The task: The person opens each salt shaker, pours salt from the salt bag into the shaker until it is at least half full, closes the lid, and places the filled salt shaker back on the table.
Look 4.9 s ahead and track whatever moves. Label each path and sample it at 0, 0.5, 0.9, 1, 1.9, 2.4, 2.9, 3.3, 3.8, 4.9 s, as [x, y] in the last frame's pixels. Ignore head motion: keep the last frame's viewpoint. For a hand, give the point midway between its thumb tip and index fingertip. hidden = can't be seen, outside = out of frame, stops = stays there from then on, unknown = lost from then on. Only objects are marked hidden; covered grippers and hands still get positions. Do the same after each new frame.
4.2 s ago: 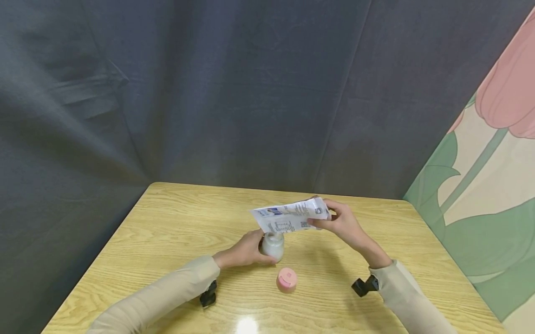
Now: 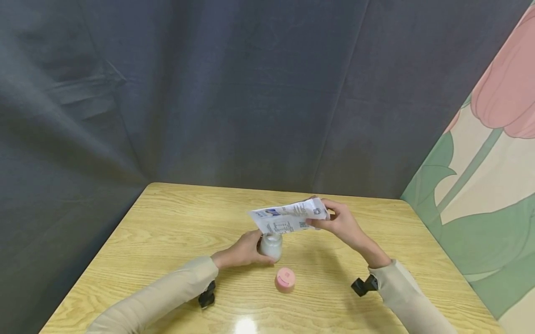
white printed salt bag: [289, 216] [290, 217] [289, 217] [290, 217] [293, 218] [300, 219] [304, 220] [306, 220] [306, 220] [310, 222]
right hand: [312, 214] [313, 215] [312, 215] [312, 215] [315, 218] [319, 222] [322, 226] [321, 227] [321, 228] [324, 231]

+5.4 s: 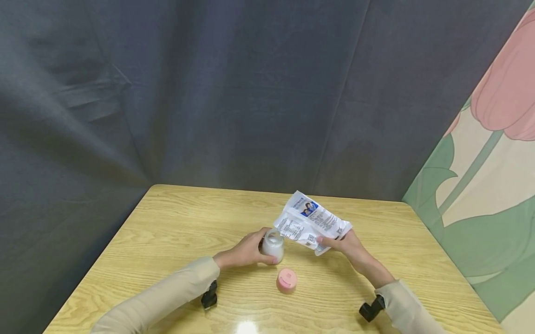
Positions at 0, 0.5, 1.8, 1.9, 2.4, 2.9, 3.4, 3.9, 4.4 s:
white printed salt bag: [312, 223] [315, 220] [315, 213] [315, 213] [313, 211] [314, 211] [314, 211] [316, 212] [319, 222]
left hand: [283, 246] [285, 244] [293, 224] [294, 224] [298, 219] [301, 218] [301, 216] [301, 215] [305, 219]

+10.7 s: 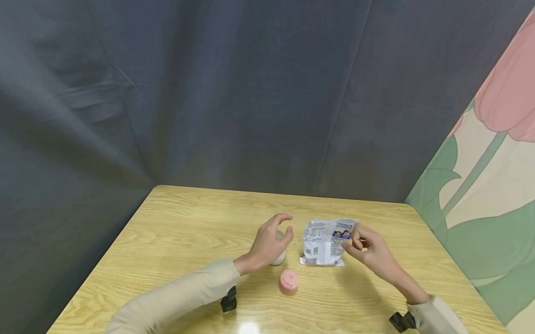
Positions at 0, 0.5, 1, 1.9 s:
left hand: [298, 223] [296, 225] [293, 229] [290, 234]
right hand: [358, 246] [341, 254] [323, 260] [299, 270]

